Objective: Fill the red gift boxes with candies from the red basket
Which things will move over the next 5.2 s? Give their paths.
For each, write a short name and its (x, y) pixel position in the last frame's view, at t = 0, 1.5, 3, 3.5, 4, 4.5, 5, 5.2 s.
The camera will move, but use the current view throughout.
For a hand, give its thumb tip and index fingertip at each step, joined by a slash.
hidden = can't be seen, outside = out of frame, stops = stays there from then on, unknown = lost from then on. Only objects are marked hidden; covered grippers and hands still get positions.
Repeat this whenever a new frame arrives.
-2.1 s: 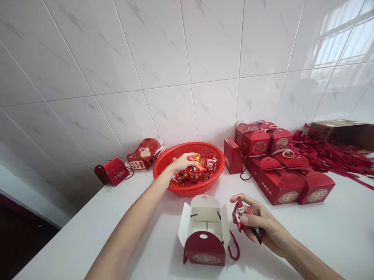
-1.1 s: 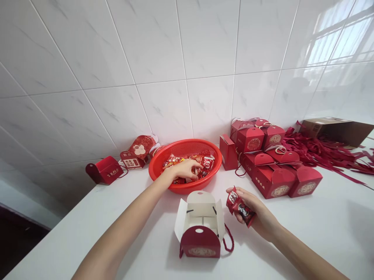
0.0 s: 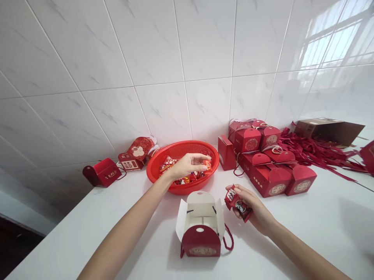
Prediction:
bunch of red-wrapped candies: (237, 204) (238, 208) (238, 208) (237, 207) (234, 210) (232, 206) (230, 212) (231, 213)
yellow-wrapped candy: hidden hidden hidden hidden (186, 150) (188, 164) (192, 177) (195, 179)
left hand: (210, 169)/(212, 161) (186, 159)/(186, 162) unknown
right hand: (234, 188)/(227, 191) (232, 194)/(232, 203) (232, 195)/(231, 202) (231, 194)/(230, 203) (228, 197)/(228, 204) (226, 196)/(227, 200) (221, 200)/(224, 206) (220, 201)/(224, 207)

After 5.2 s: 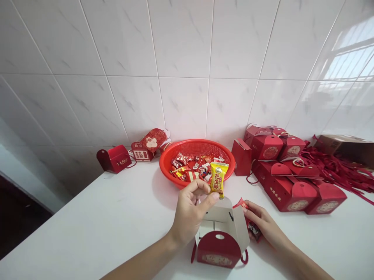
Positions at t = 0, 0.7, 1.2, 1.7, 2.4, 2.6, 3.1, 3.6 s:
bunch of red-wrapped candies: (249, 221) (250, 223) (252, 226) (253, 224) (249, 223) (249, 223) (266, 204) (246, 194)
yellow-wrapped candy: (218, 179) (218, 180) (214, 187) (212, 210) (219, 210) (220, 210) (215, 208) (213, 210)
left hand: (221, 194)/(206, 196) (216, 194)/(211, 192) (209, 200)/(206, 189) (209, 225)/(203, 211) (218, 226)/(213, 213) (218, 226)/(213, 211) (214, 224)/(207, 211) (214, 228)/(207, 212)
right hand: (238, 206)/(239, 213) (239, 206)/(239, 215) (241, 212)/(241, 219) (244, 210)/(245, 218) (242, 211)/(242, 218) (241, 211)/(242, 218) (256, 192)/(249, 192) (234, 175)/(230, 185)

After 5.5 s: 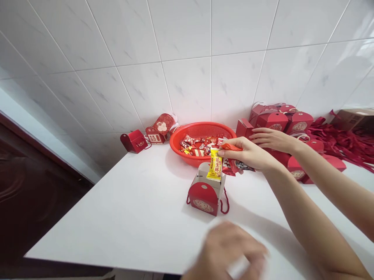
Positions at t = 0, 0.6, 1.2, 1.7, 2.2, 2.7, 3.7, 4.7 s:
red gift box with gold emblem: (206, 193) (206, 193) (206, 193) (206, 193) (204, 188) (210, 188) (219, 194) (209, 188)
bunch of red-wrapped candies: (234, 160) (232, 170) (232, 169) (233, 168) (237, 164) (243, 157) (225, 174) (211, 189)
yellow-wrapped candy: (216, 165) (214, 177) (214, 174) (215, 175) (222, 174) (236, 168) (219, 199) (219, 199)
left hand: (239, 232)/(248, 233) (213, 176)/(214, 188) (208, 179)/(205, 197) (206, 187)/(210, 189) (195, 201)/(205, 181) (196, 198)/(205, 200) (205, 204)/(214, 206) (200, 198)/(207, 195)
right hand: (217, 154)/(228, 159) (211, 163)/(222, 169) (211, 161)/(217, 167) (212, 160)/(220, 167) (219, 158)/(226, 163) (228, 151)/(231, 158) (205, 169)/(213, 175) (229, 168)/(228, 165)

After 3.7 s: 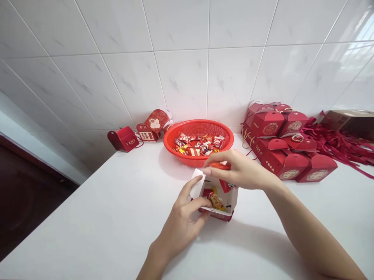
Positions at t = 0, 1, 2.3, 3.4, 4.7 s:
red gift box with gold emblem: (216, 197) (206, 191) (206, 195) (227, 202) (281, 134)
bunch of red-wrapped candies: (223, 176) (208, 191) hidden hidden hidden
left hand: (202, 208)/(211, 209) (197, 201)/(204, 199) (193, 193)/(202, 185) (208, 209)/(212, 190) (210, 235)/(218, 243)
right hand: (203, 172)/(211, 177) (228, 169)/(226, 165) (219, 184)/(224, 185) (238, 160)/(236, 174) (276, 112)/(281, 120)

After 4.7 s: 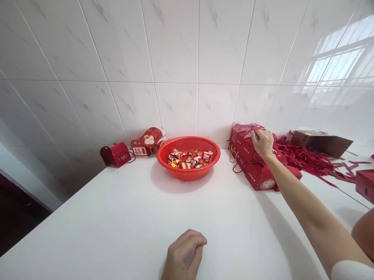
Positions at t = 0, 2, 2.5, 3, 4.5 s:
red gift box with cord handles: (116, 155) (121, 155) (127, 159) (133, 162) (172, 203)
left hand: (198, 244)/(206, 251) (131, 148)/(123, 148) unknown
right hand: (251, 132)/(255, 138) (157, 223)/(152, 220) (156, 226)/(155, 223) (157, 228)/(151, 220) (201, 211)/(197, 211)

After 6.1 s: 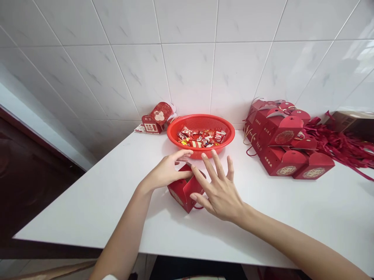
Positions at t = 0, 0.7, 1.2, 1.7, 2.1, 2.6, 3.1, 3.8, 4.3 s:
red gift box with cord handles: (187, 189) (186, 180) (189, 185) (198, 175) (202, 174) (201, 176) (202, 177) (203, 175) (205, 171)
left hand: (193, 172)/(196, 153) (182, 157)/(193, 160) (190, 168)/(197, 168) (216, 165)/(217, 160) (211, 154)/(213, 156) (203, 150)/(207, 155) (202, 156)/(207, 154) (201, 156)/(209, 154) (199, 166)/(203, 162)
right hand: (192, 192)/(192, 167) (197, 174)/(201, 165) (206, 173)/(202, 170) (222, 171)/(221, 170) (219, 157)/(220, 161) (215, 156)/(214, 160) (214, 160)/(206, 162) (218, 157)/(209, 160) (213, 160)/(205, 157)

